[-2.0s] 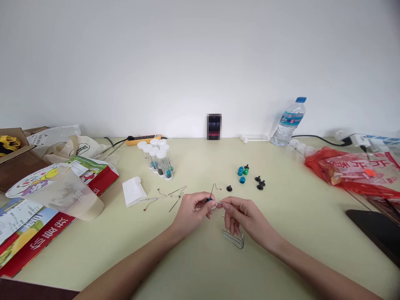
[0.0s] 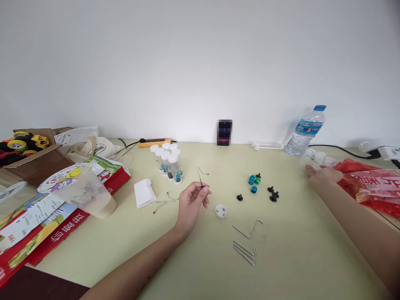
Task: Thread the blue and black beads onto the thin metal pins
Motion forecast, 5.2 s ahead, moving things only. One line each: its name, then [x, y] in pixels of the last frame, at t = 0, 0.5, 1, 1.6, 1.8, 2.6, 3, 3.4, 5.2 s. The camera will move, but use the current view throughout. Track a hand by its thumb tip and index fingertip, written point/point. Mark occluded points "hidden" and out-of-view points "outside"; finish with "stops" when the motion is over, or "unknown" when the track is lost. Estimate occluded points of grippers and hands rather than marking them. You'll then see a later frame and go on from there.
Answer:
clear plastic tube: [306, 160] [306, 160] [268, 169] [216, 181] [211, 186] stops
silver hex key: hidden hidden [317, 163] [214, 175] [210, 180] [218, 173] [272, 167] [316, 162] [319, 164]
left hand: [207, 187]/[208, 189] [205, 186]/[206, 186] [205, 186]/[207, 187] [204, 185]/[207, 187] [204, 185]/[207, 187] [200, 184]/[205, 187] [199, 185]/[204, 187] [197, 184]/[203, 187] [197, 184]/[204, 182]

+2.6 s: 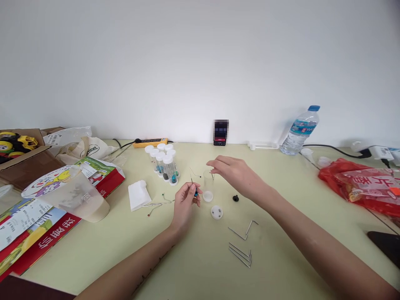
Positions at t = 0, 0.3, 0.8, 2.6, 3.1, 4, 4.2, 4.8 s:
bent metal pin with blue bead: [196, 193] [195, 193] [193, 193] [192, 191] [196, 190] [221, 215] stops
black knob-shaped bead: [236, 198] [236, 198] [236, 198] [236, 198] [236, 203] [236, 213] [236, 213] [235, 220]
silver hex key: [212, 174] [267, 167] [310, 161] [313, 164] [227, 192] hidden hidden hidden
left hand: [195, 185]/[200, 189] [194, 186]/[199, 189] [192, 186]/[198, 188] [192, 186]/[199, 183] [202, 192]/[203, 190] [221, 211]/[223, 210] [226, 220]/[225, 212] [226, 221]/[223, 212]
right hand: [218, 169]/[209, 169] [271, 133]/[265, 131] [322, 162]/[323, 163] [321, 152]/[329, 158] [225, 192]/[221, 194] [240, 213]/[228, 211] [241, 217]/[226, 209] [239, 222]/[233, 218]

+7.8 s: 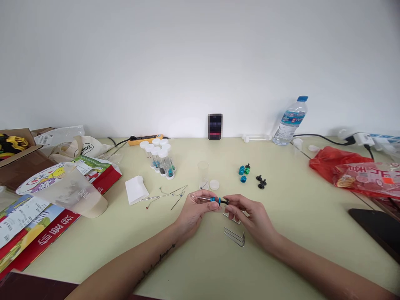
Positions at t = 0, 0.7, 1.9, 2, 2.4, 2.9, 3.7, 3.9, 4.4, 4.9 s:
right hand: [230, 205]/[224, 202] [229, 206]/[225, 199] [230, 206]/[224, 202] [231, 207]/[224, 197] [235, 205]/[224, 195] [233, 205]/[222, 191] [232, 206]/[222, 194] stops

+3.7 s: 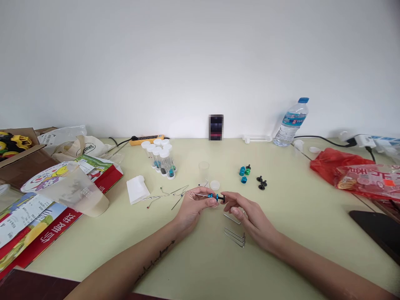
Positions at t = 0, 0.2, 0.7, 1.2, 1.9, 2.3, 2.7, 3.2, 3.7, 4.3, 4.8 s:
right hand: [232, 206]/[222, 194] [232, 206]/[222, 193] [233, 206]/[222, 193] [233, 204]/[221, 195] [234, 205]/[221, 193] [236, 204]/[222, 192] [236, 204]/[222, 192] [235, 205]/[222, 191] [235, 204]/[222, 191] [229, 206]/[224, 207] [233, 205]/[223, 198]

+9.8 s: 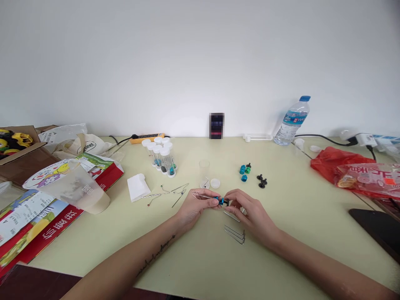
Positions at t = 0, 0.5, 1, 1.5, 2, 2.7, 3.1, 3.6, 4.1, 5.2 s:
right hand: [229, 204]/[225, 204] [229, 204]/[227, 207] [230, 202]/[231, 210] [229, 203]/[228, 204] [229, 205]/[228, 206] [230, 203]/[234, 214] [229, 203]/[229, 206] [228, 204]/[231, 207] [229, 203]/[235, 216] [229, 204]/[231, 211]

